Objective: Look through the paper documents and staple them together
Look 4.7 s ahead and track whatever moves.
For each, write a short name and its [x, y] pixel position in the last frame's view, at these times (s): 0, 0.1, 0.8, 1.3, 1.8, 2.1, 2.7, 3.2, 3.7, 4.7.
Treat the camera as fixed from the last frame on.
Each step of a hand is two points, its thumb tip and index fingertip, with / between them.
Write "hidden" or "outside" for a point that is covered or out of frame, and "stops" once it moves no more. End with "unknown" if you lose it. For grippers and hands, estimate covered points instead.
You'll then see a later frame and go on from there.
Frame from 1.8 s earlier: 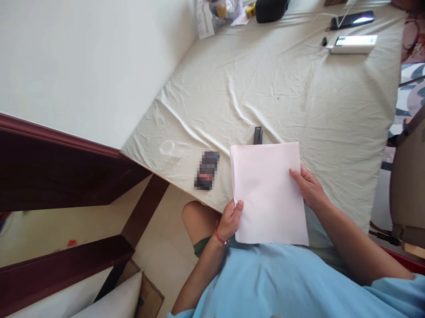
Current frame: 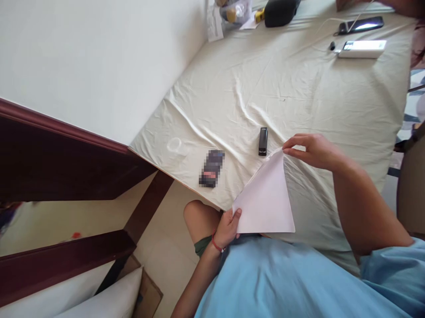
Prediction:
stack of white paper documents: [267, 199] [263, 191] [263, 178] [261, 172] [260, 171] [259, 171] [259, 170] [259, 169] [260, 171] [264, 174]
left hand: [243, 209]/[243, 222] [242, 211]/[242, 224] [245, 204]/[245, 212] [235, 197]/[235, 201] [233, 197]/[234, 203] stops
right hand: [282, 151]/[282, 154] [280, 152]/[279, 151] [286, 142]/[288, 142] [292, 140]/[289, 136] [293, 139]/[290, 139] [293, 140]/[290, 140] [287, 144]/[285, 138] [292, 144]/[294, 146] [294, 139]/[292, 141] [316, 165]/[305, 169]

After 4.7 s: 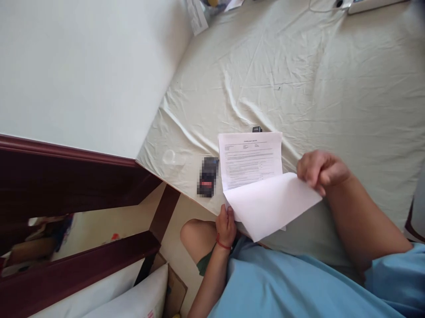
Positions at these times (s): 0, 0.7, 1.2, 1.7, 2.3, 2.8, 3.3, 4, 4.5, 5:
stack of white paper documents: [258, 183] [260, 181] [259, 181] [258, 179] [260, 192] [258, 185] [258, 180] [258, 182] [255, 181] [254, 186]
right hand: [313, 177]/[303, 179] [288, 139]/[293, 141] [285, 140]/[287, 141] [287, 139]/[281, 139] [345, 201]/[320, 205] [290, 144]/[286, 133] unknown

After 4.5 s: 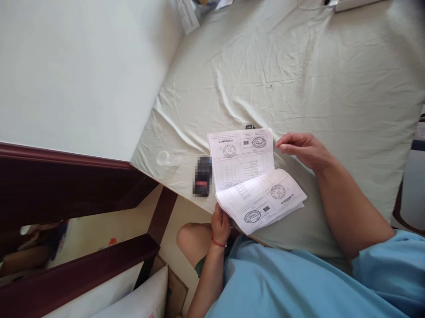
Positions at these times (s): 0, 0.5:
right hand: [282, 150]/[278, 152] [278, 184]/[273, 189]

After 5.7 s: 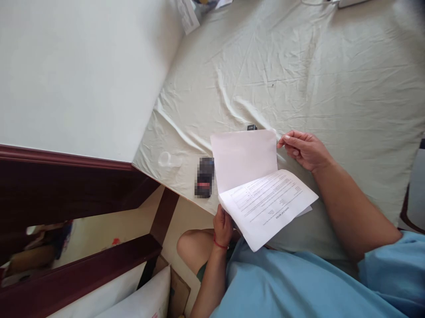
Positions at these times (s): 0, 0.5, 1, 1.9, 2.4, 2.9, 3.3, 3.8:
stack of white paper documents: [254, 183] [254, 183] [249, 184] [242, 187] [253, 183] [254, 180] [251, 180] [252, 171]
right hand: [283, 137]/[283, 143] [280, 138]/[283, 144] [283, 137]/[284, 142] [292, 124]/[281, 132] [274, 153]/[271, 155] [277, 152]/[271, 152] [271, 156]/[265, 151] [273, 150]/[272, 147]

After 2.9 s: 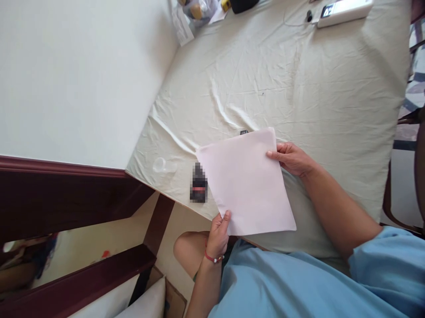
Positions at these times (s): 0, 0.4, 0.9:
stack of white paper documents: [247, 183] [245, 183] [245, 174]
left hand: [229, 210]/[234, 207] [229, 208]/[232, 201] [236, 210]/[240, 217]

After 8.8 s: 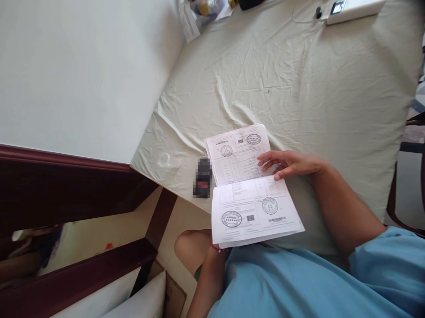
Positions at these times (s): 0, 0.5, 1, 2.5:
right hand: [274, 178]/[258, 163] [266, 166]/[262, 168] [270, 170]/[272, 172] [275, 143]/[266, 142]

